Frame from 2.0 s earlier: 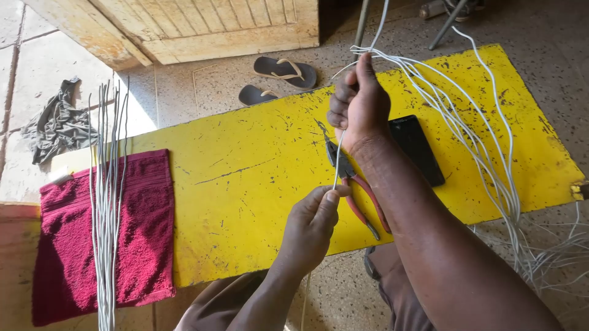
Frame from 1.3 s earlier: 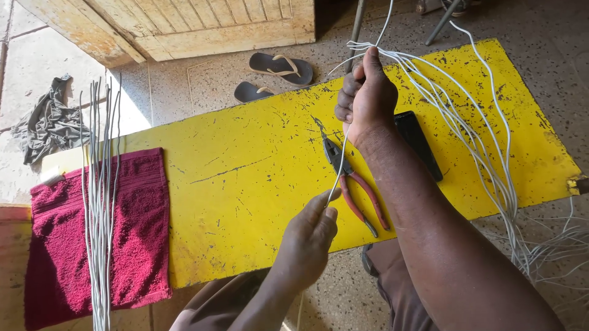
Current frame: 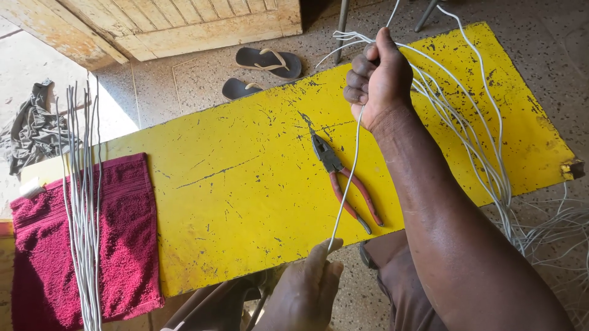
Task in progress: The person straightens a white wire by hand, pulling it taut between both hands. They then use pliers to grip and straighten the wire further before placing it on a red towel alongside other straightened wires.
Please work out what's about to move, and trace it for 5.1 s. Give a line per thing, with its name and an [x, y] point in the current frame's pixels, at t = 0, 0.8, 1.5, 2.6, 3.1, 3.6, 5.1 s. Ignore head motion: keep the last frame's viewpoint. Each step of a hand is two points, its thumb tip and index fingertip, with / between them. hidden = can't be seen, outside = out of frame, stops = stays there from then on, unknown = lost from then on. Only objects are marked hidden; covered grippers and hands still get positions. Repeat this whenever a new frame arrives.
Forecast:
single white wire: [358, 133] [325, 149] [325, 151] [300, 175] [309, 169] [320, 169] [320, 170]
left hand: [340, 263]/[345, 245] [324, 201]/[335, 176] [328, 212]/[335, 180] [297, 187]/[313, 210] [298, 193]/[327, 207] [312, 196]/[338, 209] [319, 199]/[340, 193]
right hand: [386, 29]/[374, 56] [357, 40]/[342, 81] [318, 51]/[322, 88] [287, 78]/[281, 125] [305, 66]/[282, 92] [304, 72]/[286, 60] [309, 72]/[291, 65]

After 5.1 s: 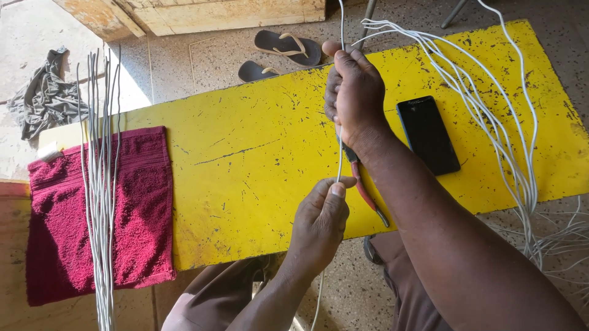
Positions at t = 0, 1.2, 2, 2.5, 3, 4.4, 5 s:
single white wire: [341, 158] [322, 161] [337, 159] [337, 161] [332, 150] [355, 156] [354, 154]
left hand: [338, 187]/[358, 183] [323, 178]/[335, 170] [342, 195]/[351, 180] [352, 202]/[359, 185] [326, 182]/[348, 173] [344, 196]/[369, 206] [344, 199]/[368, 204]
right hand: [340, 56]/[321, 47] [335, 55]/[310, 58] [346, 45]/[324, 51] [328, 50]/[307, 56] [364, 35]/[350, 80] [382, 20]/[370, 70] [374, 21]/[365, 72]

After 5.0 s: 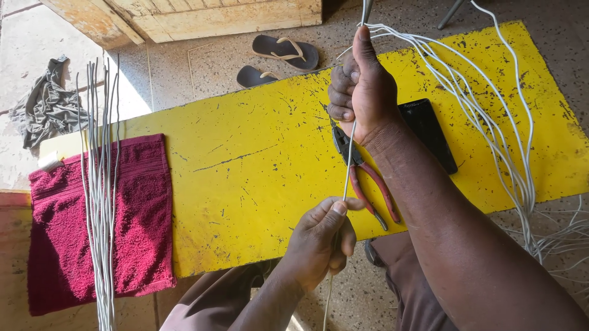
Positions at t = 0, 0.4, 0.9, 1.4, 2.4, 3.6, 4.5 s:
single white wire: [350, 158] [328, 159] [339, 159] [338, 160] [323, 165] [337, 167] [333, 163]
left hand: [341, 203]/[365, 208] [327, 190]/[337, 164] [338, 201]/[340, 169] [333, 200]/[344, 169] [318, 178]/[328, 221] [329, 189]/[332, 230] [326, 177]/[326, 217]
right hand: [366, 27]/[359, 77] [330, 60]/[311, 65] [328, 62]/[312, 50] [325, 65]/[305, 56] [293, 84]/[267, 93] [349, 47]/[323, 56] [328, 50]/[308, 55]

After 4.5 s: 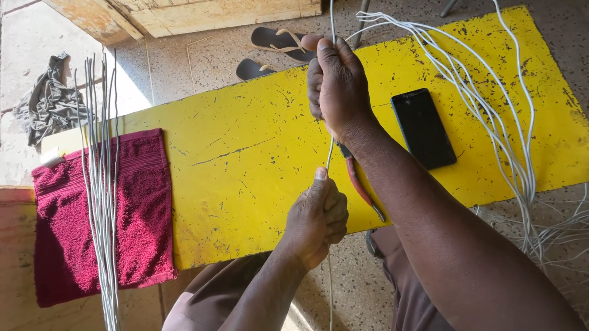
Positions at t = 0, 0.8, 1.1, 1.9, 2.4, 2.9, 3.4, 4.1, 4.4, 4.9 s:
single white wire: [329, 156] [345, 165] [349, 168] [337, 163] [343, 167] [342, 164] [338, 165] [346, 162] [346, 165] [347, 169]
left hand: [323, 170]/[323, 210] [344, 197]/[367, 188] [352, 203]/[369, 186] [331, 178]/[340, 216] [346, 198]/[351, 172] [345, 191]/[339, 156] [338, 185]/[350, 164] [339, 181]/[362, 170] [344, 187]/[362, 164] [347, 195]/[358, 163]
right hand: [323, 41]/[303, 46] [340, 38]/[317, 44] [336, 42]/[314, 49] [331, 42]/[309, 50] [352, 34]/[331, 41] [335, 48]/[317, 56] [340, 45]/[323, 49] [400, 13]/[375, 59] [402, 14]/[379, 60] [368, 31]/[358, 68]

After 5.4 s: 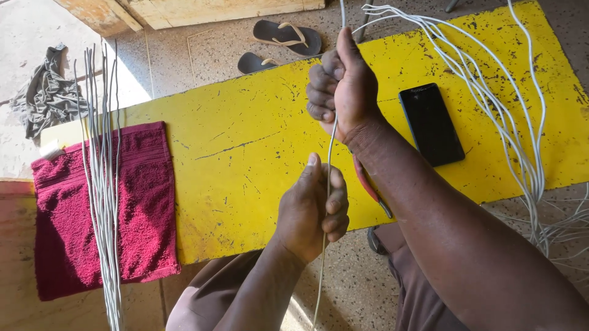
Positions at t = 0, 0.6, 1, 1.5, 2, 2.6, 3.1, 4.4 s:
single white wire: [329, 165] [335, 156] [334, 158] [333, 160] [352, 161] [358, 159] [367, 130] [336, 155]
left hand: [314, 157]/[340, 184] [331, 158]/[343, 201] [330, 163]/[346, 202] [323, 166]/[346, 186] [344, 176]/[371, 167] [363, 174]/[376, 146] [378, 138]/[388, 119] [328, 159]/[338, 197]
right hand: [348, 28]/[341, 76] [309, 41]/[321, 86] [304, 46]/[318, 90] [348, 26]/[338, 74] [405, 12]/[385, 51] [389, 15]/[382, 51] outside [312, 50]/[292, 49]

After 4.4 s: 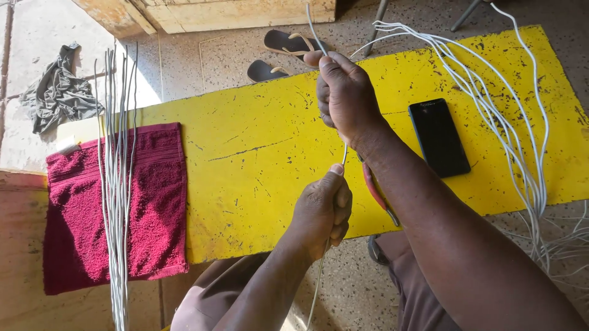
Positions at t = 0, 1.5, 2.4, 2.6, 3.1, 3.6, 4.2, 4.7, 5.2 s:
single white wire: [343, 162] [342, 166] [348, 179] [334, 174] [330, 160] [338, 171] [329, 158] [335, 156] [339, 161]
left hand: [335, 166]/[344, 203] [343, 176]/[353, 145] [351, 193]/[353, 155] [334, 185]/[346, 154] [326, 171]/[340, 156] [340, 184]/[353, 164] [325, 156]/[335, 189] [328, 161]/[332, 199] [337, 170]/[356, 164]
right hand: [325, 61]/[305, 60] [428, 44]/[402, 69] [391, 52]/[380, 70] [399, 48]/[372, 51] [389, 42]/[362, 75] [360, 50]/[351, 79] [344, 48]/[338, 87] [329, 44]/[331, 91] [367, 35]/[357, 81]

